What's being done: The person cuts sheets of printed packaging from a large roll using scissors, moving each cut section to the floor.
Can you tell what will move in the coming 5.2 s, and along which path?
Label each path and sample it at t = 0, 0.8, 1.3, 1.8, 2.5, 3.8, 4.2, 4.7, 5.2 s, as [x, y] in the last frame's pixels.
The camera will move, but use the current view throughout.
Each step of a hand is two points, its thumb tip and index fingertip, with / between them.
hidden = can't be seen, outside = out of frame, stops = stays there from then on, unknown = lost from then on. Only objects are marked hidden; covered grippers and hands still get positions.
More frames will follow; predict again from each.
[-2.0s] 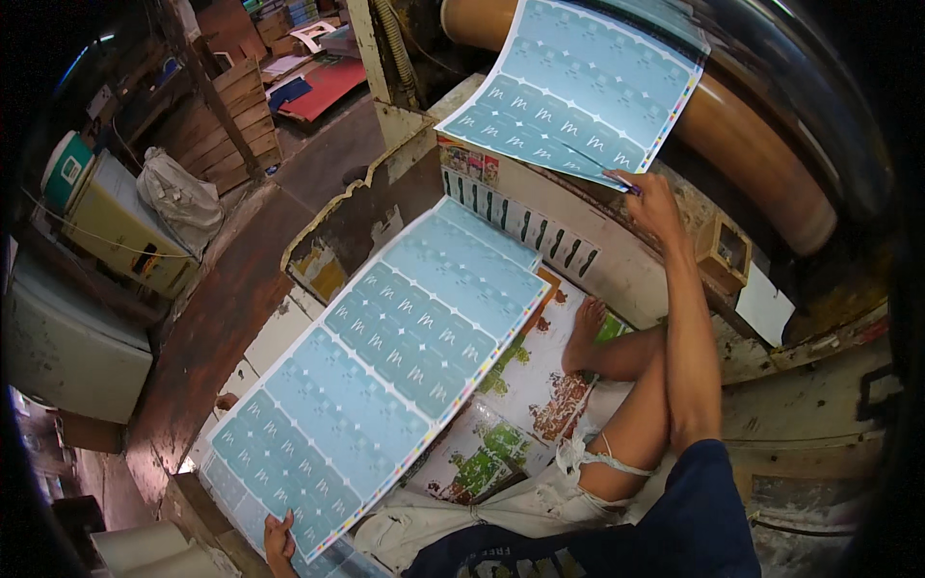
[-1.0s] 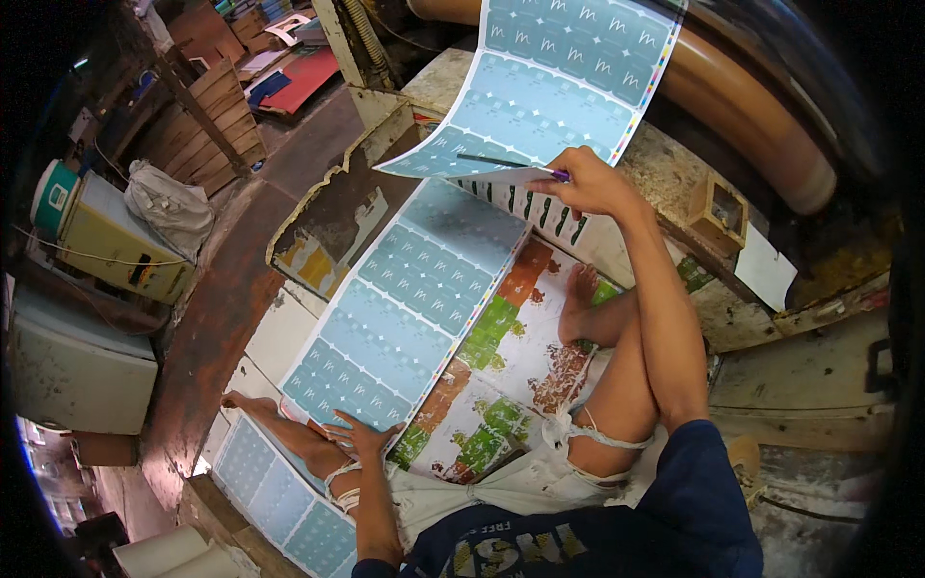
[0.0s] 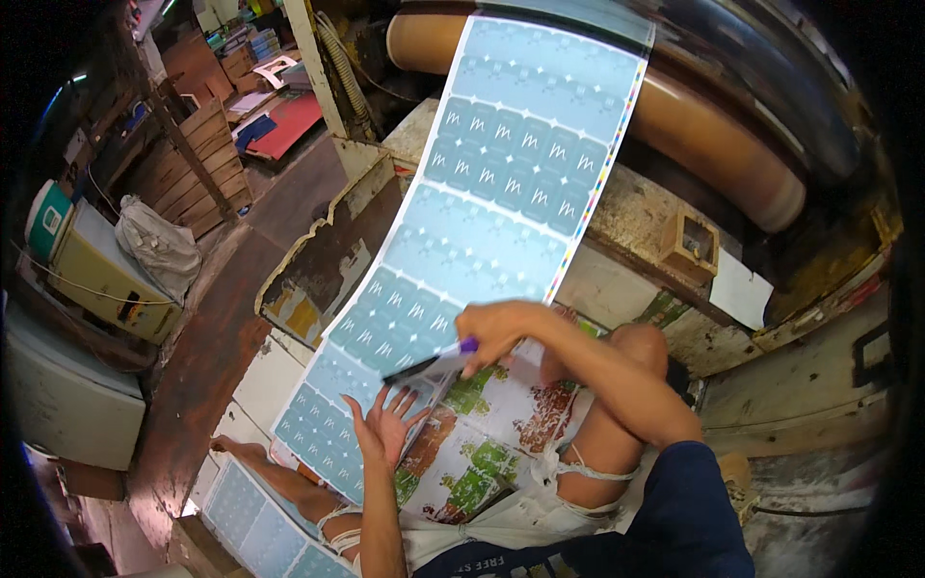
purple-handled knife: [434, 361] [641, 147] [614, 182] [597, 171] [519, 237] [455, 336] [494, 273] [636, 189] [619, 156]
blue printed packaging sheet: [494, 210] [440, 296] [416, 335] [405, 363] [356, 419] [367, 372] stops
blue printed packaging sheet: hidden [546, 27] [538, 61] [551, 15] [499, 155] [497, 171] [515, 148] [448, 304] [453, 291]
blue printed packaging sheet: hidden hidden hidden hidden hidden hidden hidden [553, 58] [537, 71]
left hand: [361, 401]/[390, 388] [348, 480]/[342, 466] [332, 513]/[325, 498] [324, 532]/[316, 520] [303, 539]/[294, 535] [395, 335]/[427, 326] [426, 361]/[425, 350] [382, 430]/[378, 418] [366, 465]/[366, 454]
right hand: [466, 375]/[489, 360] [637, 146]/[630, 146] [618, 176]/[611, 182] [616, 173]/[599, 134] [552, 252]/[532, 235] [494, 344]/[507, 329] [510, 285]/[524, 285] [634, 185]/[632, 179] [618, 159]/[614, 156]

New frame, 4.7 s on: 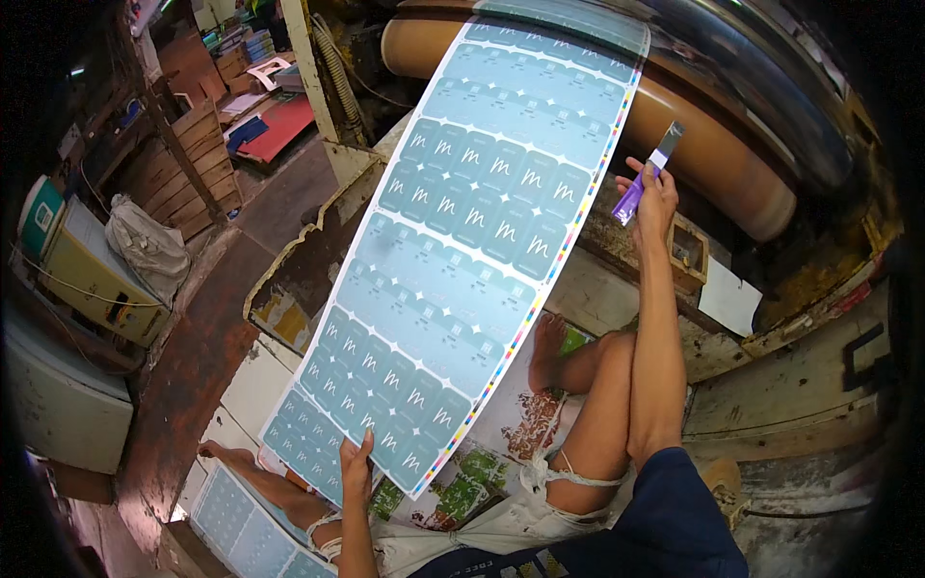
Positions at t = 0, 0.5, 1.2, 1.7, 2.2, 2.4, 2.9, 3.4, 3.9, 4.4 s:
purple-handled knife: [650, 168] [630, 136] [622, 146] [598, 136] [506, 184] [503, 182] [479, 224] [429, 340] [454, 305] [597, 113]
blue printed packaging sheet: [455, 253] [459, 249] [439, 303] [454, 349] [353, 377] [364, 371] [363, 370] [341, 348] stops
blue printed packaging sheet: [561, 36] [544, 53] [545, 61] [552, 61] [516, 98] [517, 96] [514, 122] [503, 125] [492, 169] [470, 218]
left hand: [370, 434]/[366, 420] [352, 472]/[352, 461] [342, 511]/[339, 497] [361, 536]/[352, 526] [291, 496]/[284, 488] [306, 474]/[301, 466] [371, 490]/[308, 476] [366, 405]/[358, 411] [414, 358]/[409, 348] [373, 410]/[370, 397]
right hand: [649, 162]/[645, 158] [630, 138]/[624, 138] [620, 150]/[612, 114] [631, 150]/[609, 135] [529, 198]/[526, 196] [532, 205]/[540, 208] [506, 252]/[530, 252] [491, 341]/[508, 327] [491, 311]/[493, 310] [601, 129]/[595, 136]

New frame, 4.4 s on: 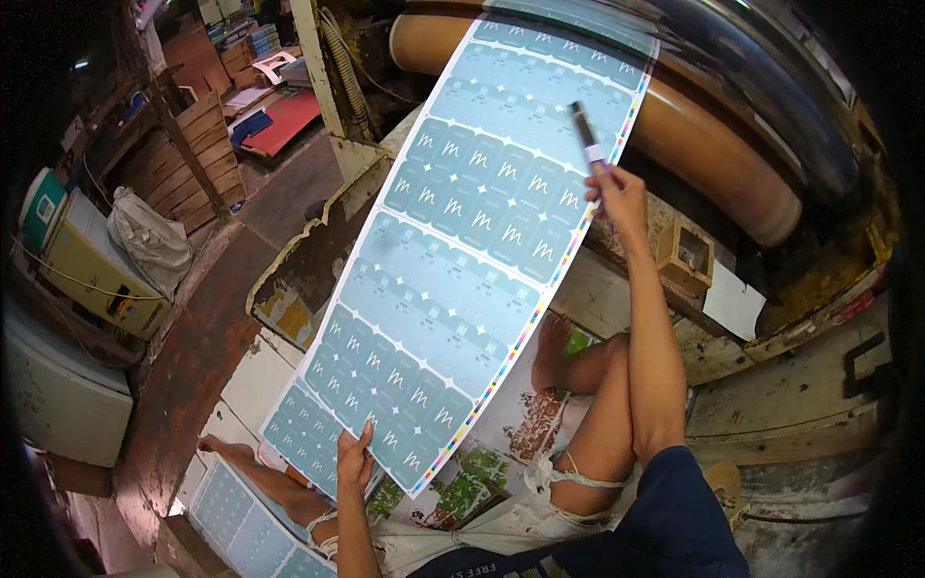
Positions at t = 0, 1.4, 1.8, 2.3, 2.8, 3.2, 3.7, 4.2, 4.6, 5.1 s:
purple-handled knife: [593, 150] [589, 195] [573, 180] [512, 212] [478, 245] [441, 345] [410, 396] [498, 222] [637, 161] [638, 183]
blue printed packaging sheet: [462, 249] [421, 373] [380, 399] [365, 380] [372, 369] [378, 374] [288, 465] [288, 465] [288, 465] hidden
blue printed packaging sheet: [567, 36] [539, 121] [539, 113] [515, 140] [507, 161] [513, 183] [489, 203] [443, 255] [444, 280] [423, 331]
blue printed packaging sheet: hidden hidden hidden hidden hidden hidden hidden hidden [555, 47] [558, 66]
left hand: [369, 425]/[367, 413] [327, 512]/[319, 496] [298, 525]/[287, 515] [293, 479]/[287, 472] [355, 481]/[306, 470] [381, 481]/[324, 461] [397, 363]/[401, 354] [374, 446]/[363, 426] [353, 465]/[341, 450] [329, 501]/[322, 485]
right hand: [595, 169]/[589, 173] [611, 198]/[598, 175] [606, 201]/[589, 183] [541, 231]/[534, 228] [502, 268]/[515, 261] [479, 347]/[489, 339] [461, 404]/[457, 387] [507, 253]/[513, 256] [636, 170]/[634, 163] [645, 183]/[641, 180]

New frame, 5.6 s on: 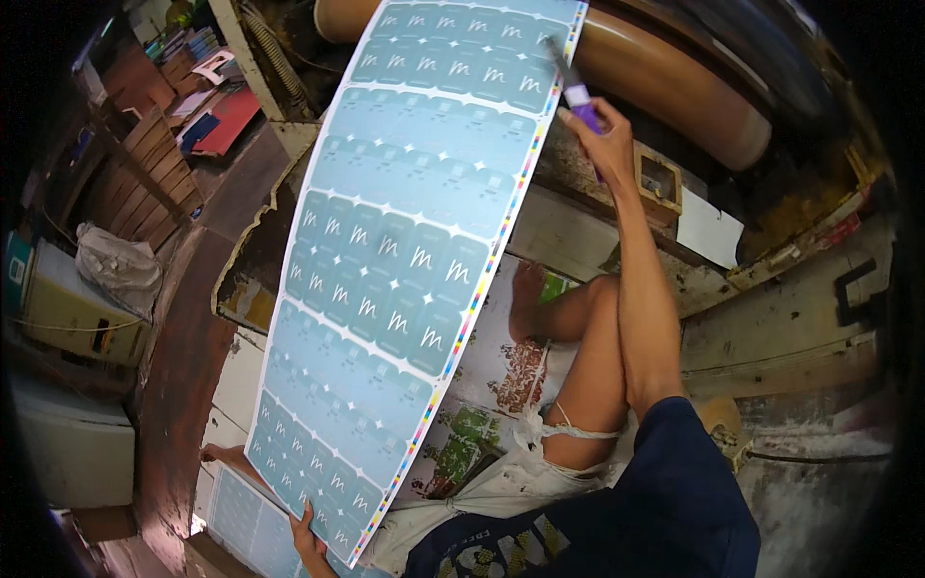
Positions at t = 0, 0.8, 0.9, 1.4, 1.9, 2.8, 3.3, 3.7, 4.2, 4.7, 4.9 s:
purple-handled knife: [574, 91] [476, 192] [475, 199] [460, 256] [414, 369] [414, 306] [596, 124] [589, 109] [567, 128] [507, 189] [491, 219]
blue printed packaging sheet: [369, 332] [349, 401] [340, 414] [340, 385] [351, 377] [291, 461] [291, 461] hidden hidden hidden hidden
blue printed packaging sheet: [462, 51] [419, 163] [428, 173] [427, 225] [424, 282] [382, 268] [392, 265] [386, 281] [379, 299] [351, 374] [350, 405]
blue printed packaging sheet: hidden hidden hidden hidden hidden hidden [481, 39] [477, 29] [477, 23] [433, 108] [429, 151]
left hand: [308, 504]/[299, 492] [304, 544]/[295, 535] [301, 546]/[293, 538] [294, 496]/[287, 489] [303, 453]/[278, 460] [336, 438]/[329, 421] [337, 459]/[332, 446] [337, 475]/[337, 463] [336, 486]/[332, 472] [315, 540]/[303, 526] [312, 554]/[301, 545]
right hand: [567, 118]/[570, 111] [524, 196]/[498, 183] [520, 203]/[495, 192] [491, 260]/[467, 256] [464, 357]/[448, 350] [447, 335]/[438, 304] [589, 125]/[587, 114] [586, 102]/[580, 104] [566, 124]/[560, 127] [542, 188]/[524, 152] [532, 219]/[498, 197]

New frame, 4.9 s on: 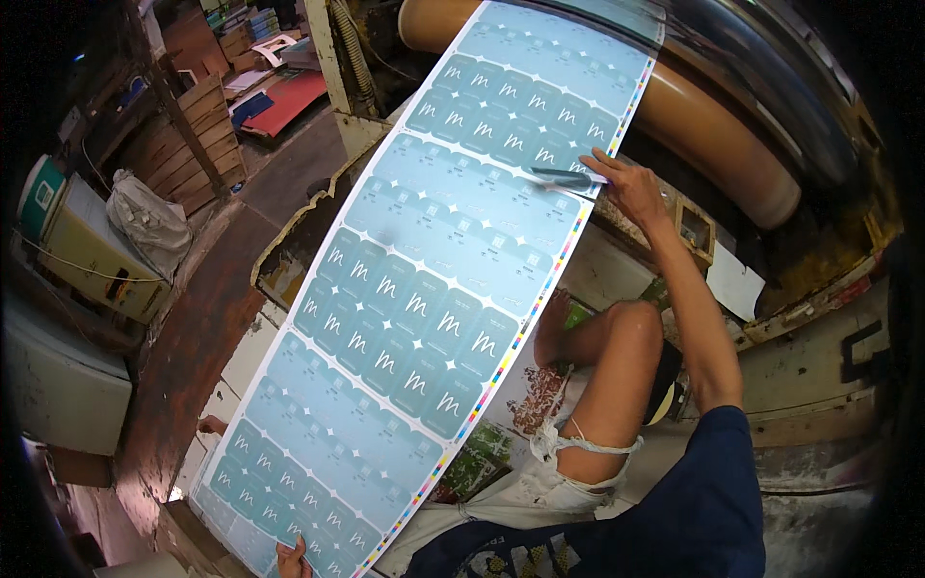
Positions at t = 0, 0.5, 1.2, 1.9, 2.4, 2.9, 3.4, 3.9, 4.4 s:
purple-handled knife: [574, 176] [545, 174] [506, 209] [491, 228] [471, 230] [388, 427] [620, 142] [630, 148] [610, 151]
blue printed packaging sheet: [376, 379] [341, 393] [384, 340] [384, 342] [378, 340] [295, 404] hidden hidden hidden
blue printed packaging sheet: [535, 94] [538, 96] [510, 140] [498, 162] [494, 170] [494, 214] [439, 263] [402, 300] [410, 340]
blue printed packaging sheet: hidden hidden hidden hidden hidden [576, 20] [562, 47] [548, 64] [558, 82]
left hand: [300, 539]/[289, 527] [270, 524]/[261, 522] [344, 435]/[294, 435] [383, 466]/[326, 433] [385, 461]/[323, 436] [334, 387]/[354, 373] [338, 449]/[326, 433] [303, 473]/[290, 460] [331, 502]/[315, 490]
right hand: [610, 182]/[585, 153] [575, 191]/[564, 180] [525, 234]/[539, 234] [510, 252]/[530, 247] [488, 257]/[525, 253] [424, 425]/[433, 408] [616, 145]/[607, 141] [615, 159]/[621, 153] [634, 166]/[612, 141]

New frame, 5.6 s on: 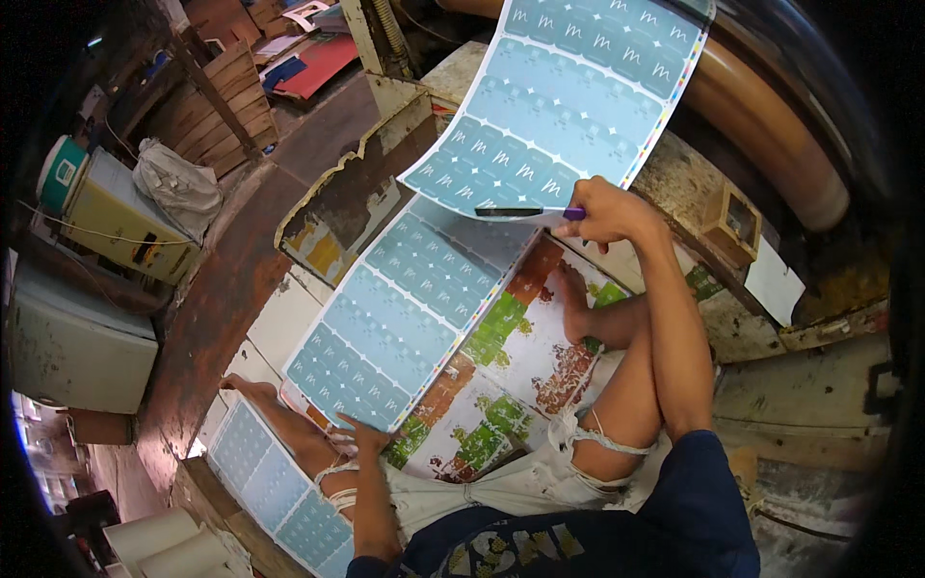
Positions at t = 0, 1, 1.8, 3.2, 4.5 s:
purple-handled knife: [535, 212] [497, 286] [704, 115] [661, 170] [562, 192]
blue printed packaging sheet: [400, 315] [363, 333] [363, 333] hidden hidden
blue printed packaging sheet: [567, 101] [540, 159] [499, 220] [421, 332] [416, 314]
blue printed packaging sheet: hidden hidden [622, 10] [597, 62] [581, 108]
left hand: [385, 427]/[333, 411] [448, 330]/[445, 318] [400, 397]/[394, 384] [324, 485]/[317, 472] [349, 404]/[329, 399]
right hand: [567, 230]/[588, 225] [522, 295]/[541, 294] [702, 105]/[699, 102] [672, 177]/[653, 133] [582, 211]/[601, 200]

